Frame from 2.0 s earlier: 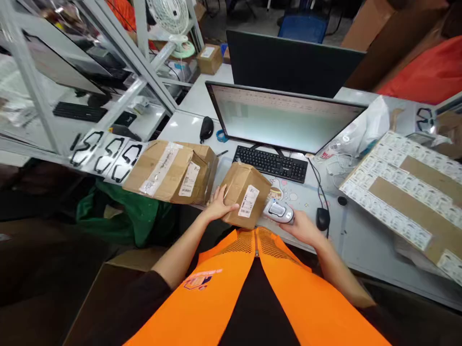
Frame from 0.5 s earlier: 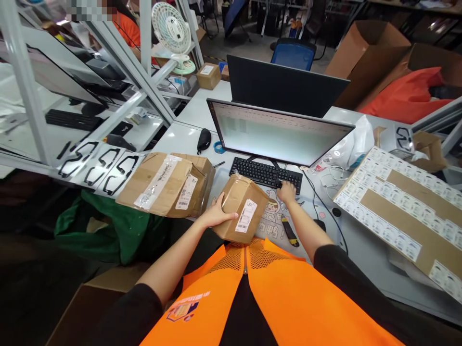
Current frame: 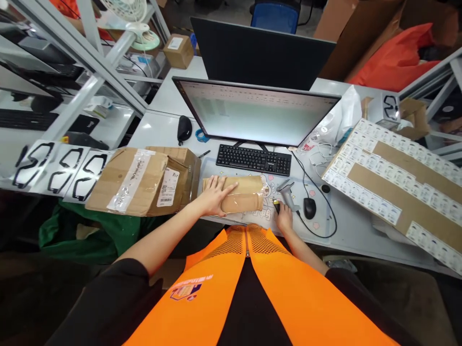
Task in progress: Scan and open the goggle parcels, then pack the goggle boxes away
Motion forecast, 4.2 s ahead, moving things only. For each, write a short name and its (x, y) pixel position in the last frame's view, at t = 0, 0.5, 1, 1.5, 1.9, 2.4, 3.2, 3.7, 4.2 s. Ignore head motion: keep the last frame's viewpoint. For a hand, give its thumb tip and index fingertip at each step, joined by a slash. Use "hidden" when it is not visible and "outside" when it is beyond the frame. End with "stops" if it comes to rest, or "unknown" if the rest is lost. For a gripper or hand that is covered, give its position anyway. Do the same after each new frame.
cardboard parcel with clear tape: (235, 194) (231, 195) (230, 195) (229, 197) (232, 196) (233, 199) (241, 204) (242, 201) (241, 215)
yellow and black utility knife: (277, 206) (263, 188) (217, 198) (274, 195) (279, 200) (285, 207) stops
left hand: (225, 216)/(235, 183) (219, 219)/(208, 184) (213, 211)/(202, 190) (214, 212)/(197, 189) (221, 196)/(226, 180) (222, 191)/(225, 185) (234, 196)/(240, 191) (236, 195)/(241, 185) (231, 198)/(238, 190)
right hand: (277, 212)/(279, 202) (258, 194)/(255, 187) (211, 203)/(213, 201) (268, 199)/(272, 196) (276, 202)/(278, 199) (245, 203)/(243, 192) (254, 224)/(257, 217) (229, 229)/(232, 227) (243, 260)/(241, 253)

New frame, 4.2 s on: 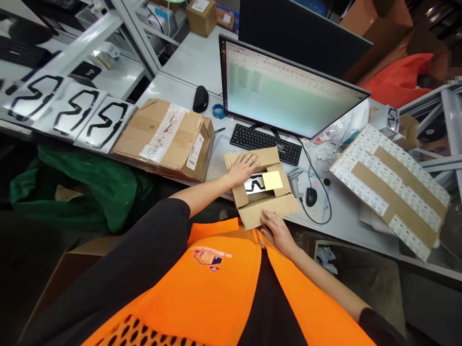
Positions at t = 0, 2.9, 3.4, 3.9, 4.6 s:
right hand: (264, 226)/(260, 221) outside unknown

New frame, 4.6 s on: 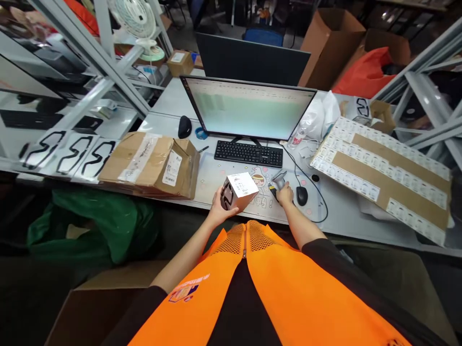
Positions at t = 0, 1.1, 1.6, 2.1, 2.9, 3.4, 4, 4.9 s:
cardboard parcel with white printed tape: (141, 161) (141, 161) (141, 161) (141, 161) (141, 161) (183, 175) (226, 189) (227, 187)
gray barcode scanner: (279, 180) (279, 181) (276, 181) (273, 181) (274, 181) (274, 180) (275, 182) (269, 177)
silver goggle box: (239, 192) (225, 201) outside (15, 135) stops
left hand: (237, 209)/(222, 186) (222, 222)/(204, 192) outside (27, 133)/outside (130, 166)/(87, 160) unknown

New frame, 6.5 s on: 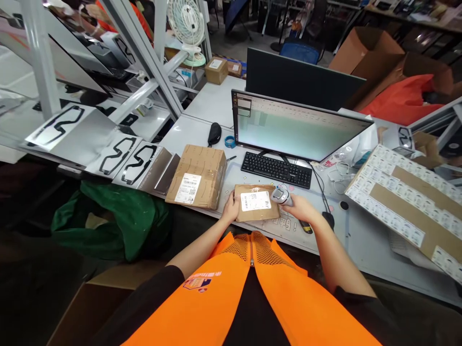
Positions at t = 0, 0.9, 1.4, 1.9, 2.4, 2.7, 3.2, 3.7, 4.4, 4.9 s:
gray barcode scanner: (282, 196) (309, 210) stops
yellow and black utility knife: (305, 226) (305, 226) (305, 226) (305, 226) (305, 226) (305, 226) (305, 226) (302, 213) (291, 215) (292, 214)
left hand: (238, 195)/(236, 190) (238, 194)/(236, 190) (239, 193)/(237, 190) (239, 193)/(237, 191) (239, 193)/(237, 191) (239, 193)/(236, 191) (239, 193)/(236, 189) (245, 182)/(238, 177) (247, 180)/(244, 177) (236, 186)/(236, 182)
right hand: (281, 206)/(283, 199) (325, 216)/(336, 211) (328, 214)/(336, 206) (324, 216)/(328, 208) (303, 192)/(301, 187) (293, 186)/(292, 184) (296, 204)/(298, 202) (298, 223)/(296, 212) (287, 203)/(284, 202) (286, 198)/(284, 199)

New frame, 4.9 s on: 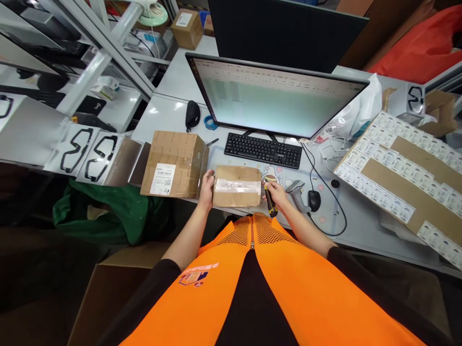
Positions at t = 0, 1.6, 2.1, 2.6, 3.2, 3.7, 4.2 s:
cardboard parcel with white printed tape: (238, 186) (246, 206) (248, 197) (247, 195) (246, 195) (243, 198) (248, 197)
yellow and black utility knife: (270, 200) (252, 179) (286, 210) (286, 219) (251, 197) (282, 189) (275, 188)
right hand: (265, 183)/(263, 184) (236, 170)/(240, 170) (272, 191)/(272, 196) (273, 202)/(272, 209) (227, 201)/(225, 198) (281, 193)/(284, 193) (274, 189)/(274, 185)

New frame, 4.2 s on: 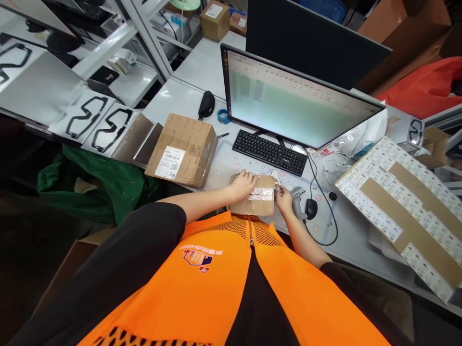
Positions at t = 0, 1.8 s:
left hand: (250, 189)/(257, 176) (244, 203)/(250, 207)
right hand: (278, 191)/(278, 187) (257, 209)/(252, 212)

